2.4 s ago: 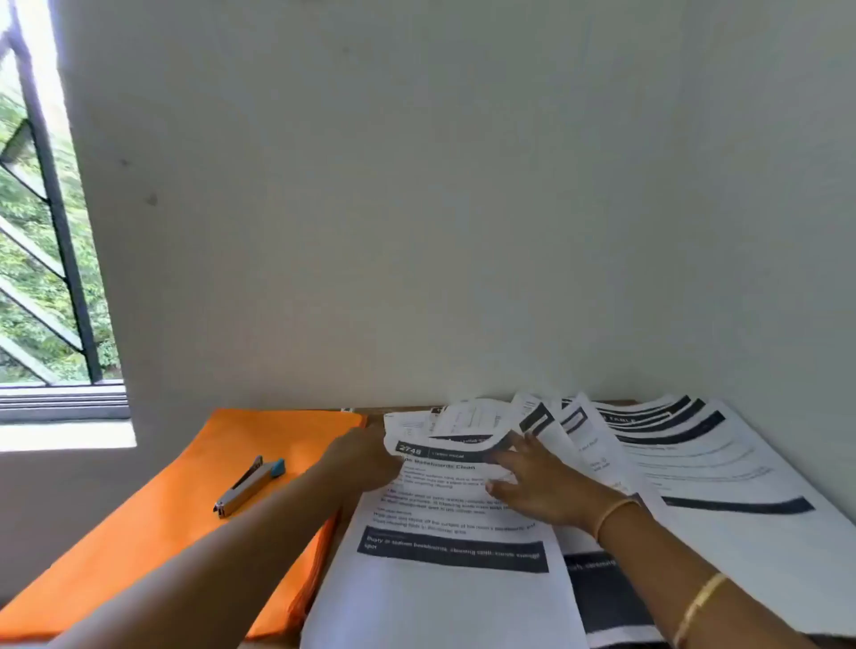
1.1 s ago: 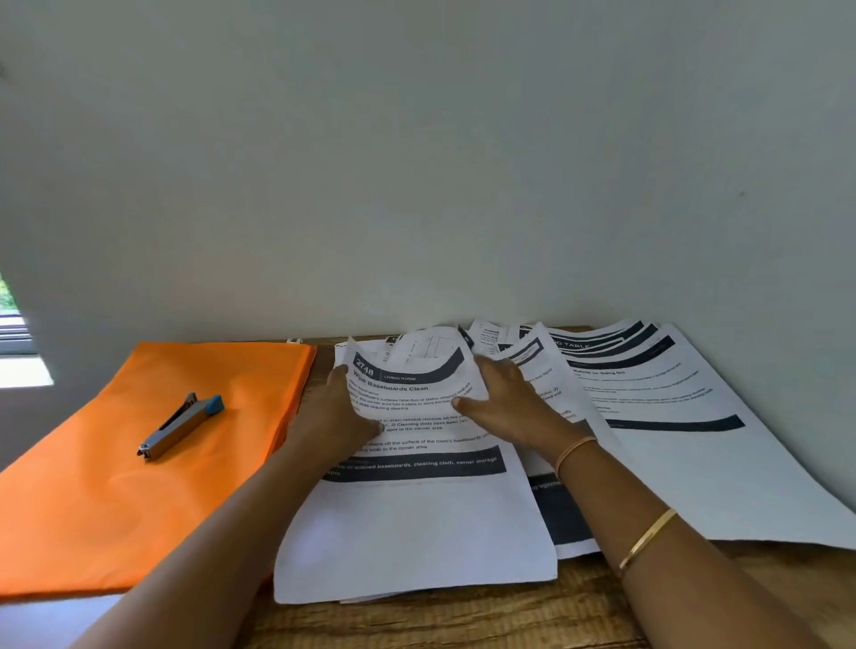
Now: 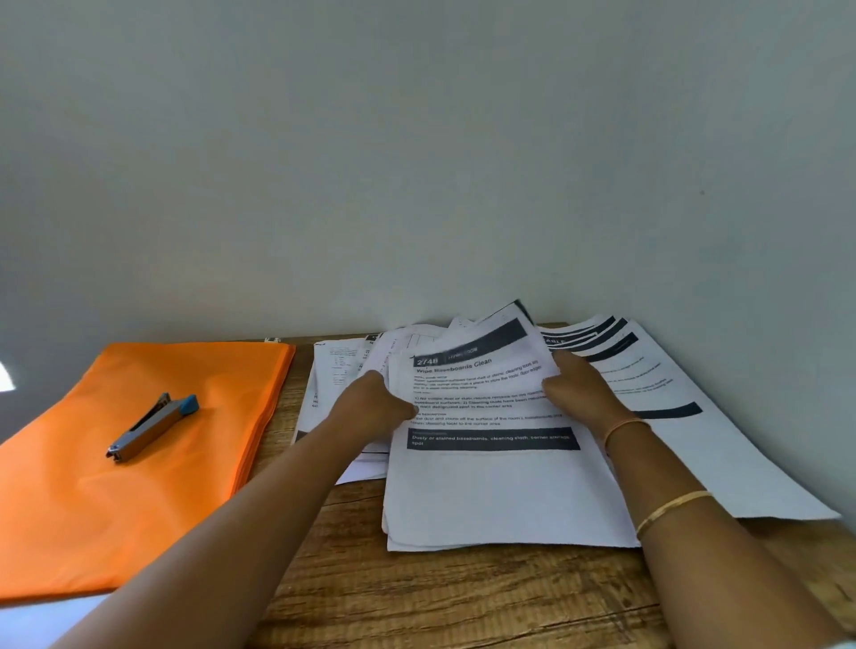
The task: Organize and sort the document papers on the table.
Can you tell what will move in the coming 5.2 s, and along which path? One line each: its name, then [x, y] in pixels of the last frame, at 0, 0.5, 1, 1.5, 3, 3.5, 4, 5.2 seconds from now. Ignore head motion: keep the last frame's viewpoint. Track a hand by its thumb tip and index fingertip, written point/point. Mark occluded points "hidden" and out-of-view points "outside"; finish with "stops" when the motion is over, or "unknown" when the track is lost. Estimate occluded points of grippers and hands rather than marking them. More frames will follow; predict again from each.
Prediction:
printed sheet 2748 (Wipe Baseboards Clean): [492, 439] [465, 417] [550, 390] [616, 432] [501, 278] [486, 293] [502, 299] [533, 390]
left hand: [417, 406]/[391, 381] [416, 369]/[403, 357] [483, 369]/[466, 339] [567, 430]/[523, 395] [432, 266]/[423, 234] [451, 292]/[411, 231] [429, 338]/[403, 255] [467, 387]/[462, 359]
right hand: [555, 385]/[537, 371] [518, 370]/[510, 365] [611, 364]/[595, 369] [673, 394]/[674, 394] [586, 254]/[583, 251] [555, 265]/[557, 250] [561, 303]/[550, 286] [583, 384]/[611, 340]

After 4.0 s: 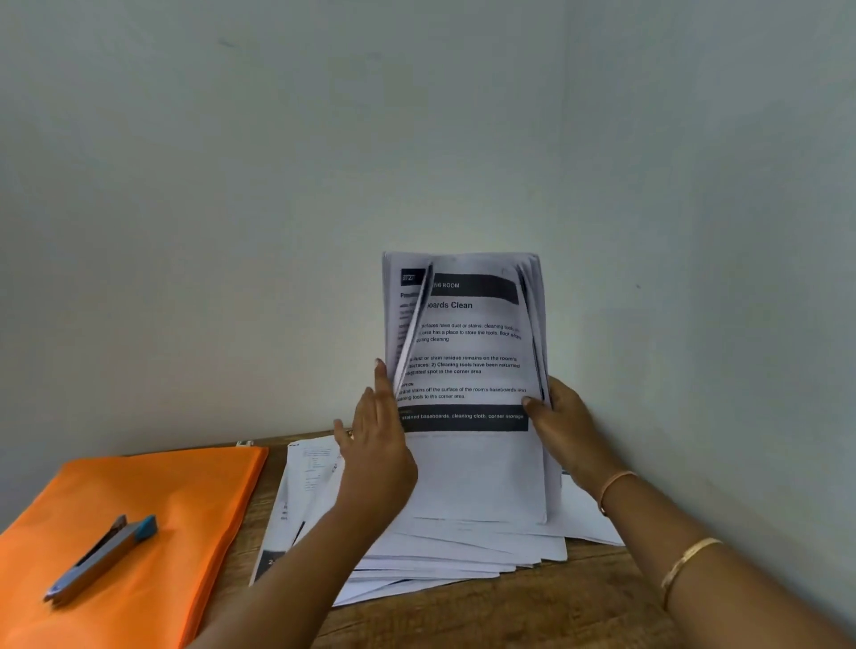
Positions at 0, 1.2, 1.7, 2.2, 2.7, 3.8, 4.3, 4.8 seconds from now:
printed sheet 2748 (Wipe Baseboards Clean): [468, 395] [512, 482] [483, 488] [412, 503] [376, 514] [393, 455] [384, 420] [391, 421]
stack of printed papers: [408, 542] [408, 542] [408, 505] [398, 517] [374, 521] [393, 463] [385, 406] [387, 415]
left hand: [400, 437]/[370, 359] [444, 485]/[438, 453] [432, 479]/[422, 455] [356, 500]/[334, 468] [307, 489]/[275, 476] [335, 433]/[335, 415] [329, 402]/[306, 376] [325, 389]/[296, 382]
right hand: [525, 395]/[514, 379] [560, 473]/[582, 425] [523, 476]/[535, 451] [450, 479]/[474, 435] [410, 492]/[441, 442] [455, 435]/[455, 426] [459, 396]/[465, 362] [468, 398]/[474, 380]

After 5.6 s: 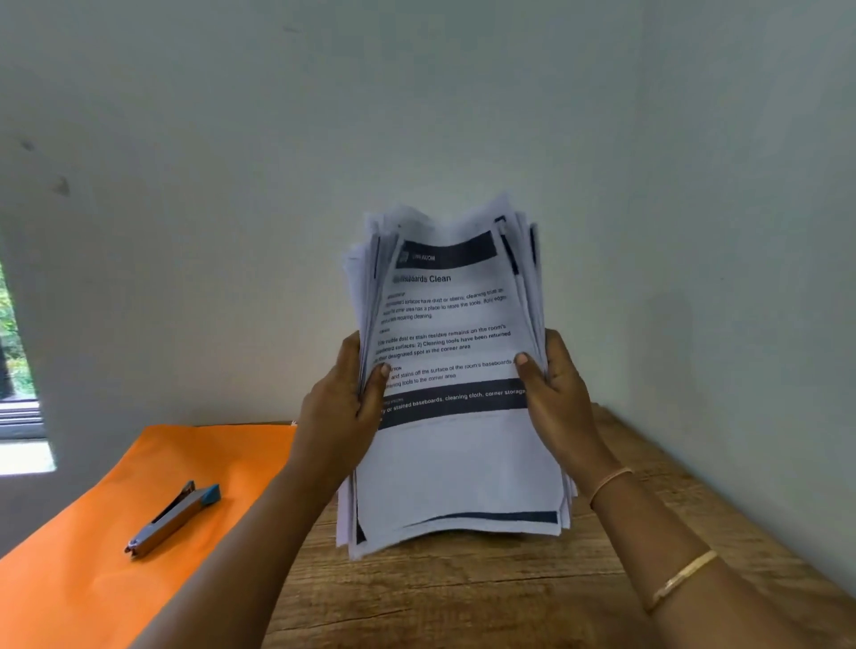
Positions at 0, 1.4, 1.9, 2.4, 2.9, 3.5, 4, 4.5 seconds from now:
printed sheet 2748 (Wipe Baseboards Clean): [451, 381] [447, 394] [457, 392] [419, 397] [413, 389] [454, 384] [466, 399] [468, 403]
stack of printed papers: [451, 381] [447, 387] [457, 378] [419, 399] [413, 396] [454, 384] [466, 397] [467, 398]
left hand: [385, 364]/[375, 347] [394, 386]/[366, 369] [395, 385]/[396, 375] [365, 400]/[365, 405] [390, 420]/[383, 412] [364, 441]/[340, 417] [377, 428]/[348, 414] [347, 409]/[351, 420]
right hand: [516, 353]/[522, 327] [500, 371]/[502, 354] [528, 369]/[509, 358] [508, 393]/[497, 396] [457, 425]/[455, 410] [527, 397]/[530, 376] [541, 410]/[537, 398] [538, 401]/[540, 393]

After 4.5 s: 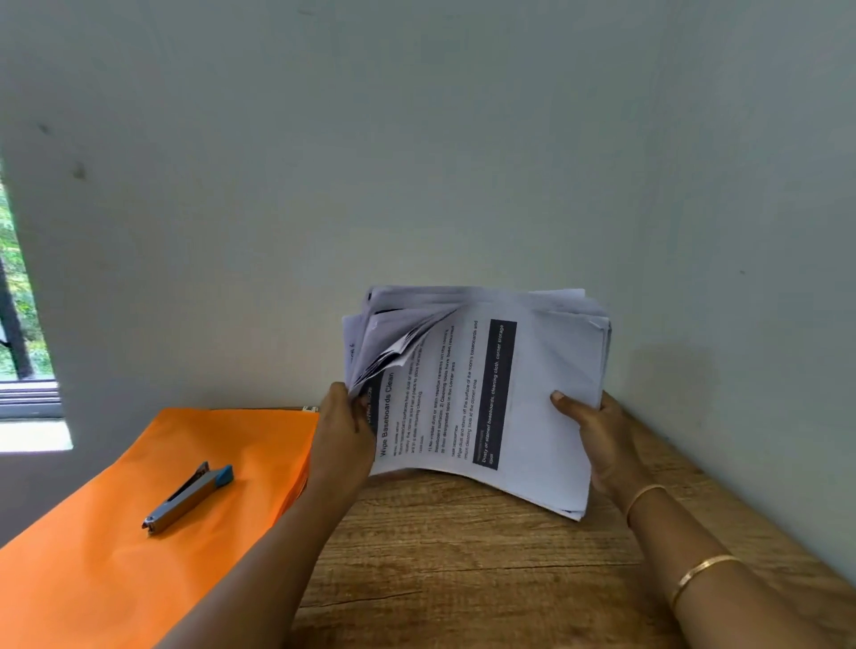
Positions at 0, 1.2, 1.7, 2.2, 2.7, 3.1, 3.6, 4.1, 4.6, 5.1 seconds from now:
printed sheet 2748 (Wipe Baseboards Clean): [479, 392] [474, 397] [467, 383] [431, 408] [421, 485] [427, 483] [423, 479] [417, 479] [422, 481] [466, 464]
stack of printed papers: [479, 388] [471, 395] [466, 392] [430, 415] [420, 500] [421, 503] [418, 497] [407, 498] stops
left hand: [359, 396]/[363, 407] [370, 429]/[353, 419] [347, 393]/[343, 397] [396, 428]/[388, 388] [363, 482]/[368, 461] [374, 469]/[368, 432] [380, 469]/[371, 423] [418, 497]/[385, 449] [419, 501]/[391, 458] [424, 483]/[403, 440]
right hand: [549, 392]/[552, 384] [538, 410]/[544, 403] [533, 392]/[536, 388] [515, 413]/[511, 408] [518, 453]/[506, 450] [514, 482]/[492, 461] [478, 487]/[465, 428] [435, 499]/[457, 448] [452, 475]/[457, 451] [539, 430]/[516, 429]

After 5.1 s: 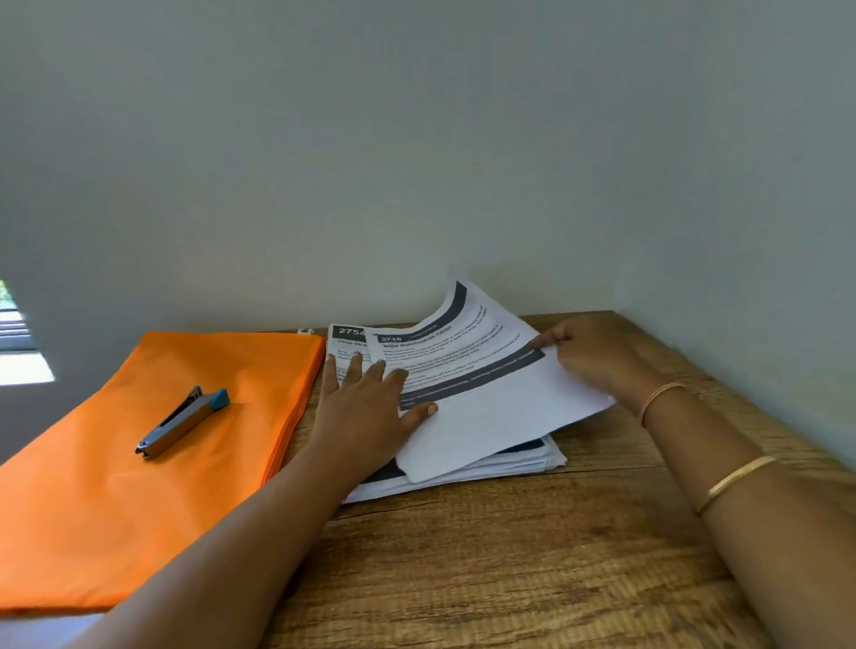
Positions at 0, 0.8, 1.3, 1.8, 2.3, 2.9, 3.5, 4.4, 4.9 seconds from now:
printed sheet 2748 (Wipe Baseboards Clean): [475, 379] [581, 379] [629, 374] [621, 376] stops
printed sheet 2754 with wide dark band: [350, 351] [350, 351] [350, 351] [350, 351] [412, 388] [409, 374] [425, 311] [592, 364] [614, 365]
left hand: [434, 398]/[409, 357] [431, 407]/[412, 377] [409, 398]/[379, 363] [381, 379]/[366, 343] [353, 379]/[325, 336] [336, 330]/[326, 340] [332, 311]/[333, 318] [360, 345]/[355, 327] [357, 344]/[354, 331]
right hand: [554, 341]/[527, 342] [468, 385]/[485, 354] [533, 354]/[536, 336] [469, 398]/[473, 367] [471, 401]/[477, 368] [474, 366]/[487, 315] [502, 336]/[494, 323] [660, 367]/[670, 349] [543, 392]/[567, 365]

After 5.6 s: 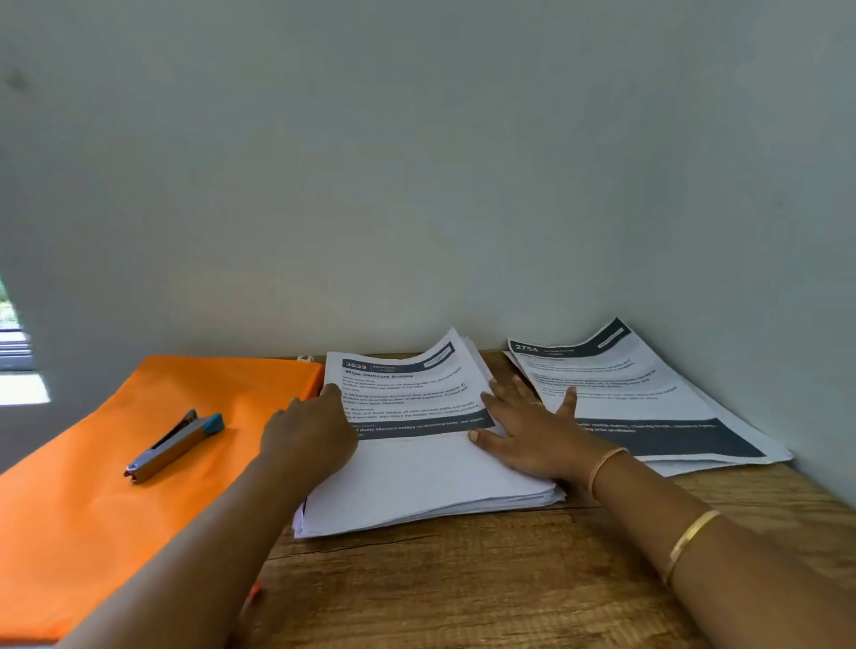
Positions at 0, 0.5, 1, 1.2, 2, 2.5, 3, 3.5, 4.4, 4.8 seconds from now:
printed sheet 3639 (Wipe Skincare Bottles): [417, 427] [420, 426] [428, 426] [431, 426] [425, 429] [440, 412] [452, 402] [493, 380] [630, 399] [634, 399]
left hand: [349, 415]/[338, 395] [358, 415]/[354, 391] [371, 419]/[351, 375] [370, 421]/[351, 375] [370, 430]/[353, 402] [384, 417]/[353, 383] [374, 402]/[354, 376] [401, 381]/[415, 373] [561, 386]/[553, 368] [397, 402]/[394, 367]
right hand: [467, 428]/[477, 385] [468, 425]/[466, 387] [498, 389]/[480, 378] [504, 383]/[495, 357] [484, 396]/[495, 408] [514, 386]/[497, 389] [529, 389]/[522, 394] [565, 373]/[559, 381] [627, 384]/[625, 356] [484, 385]/[482, 382]

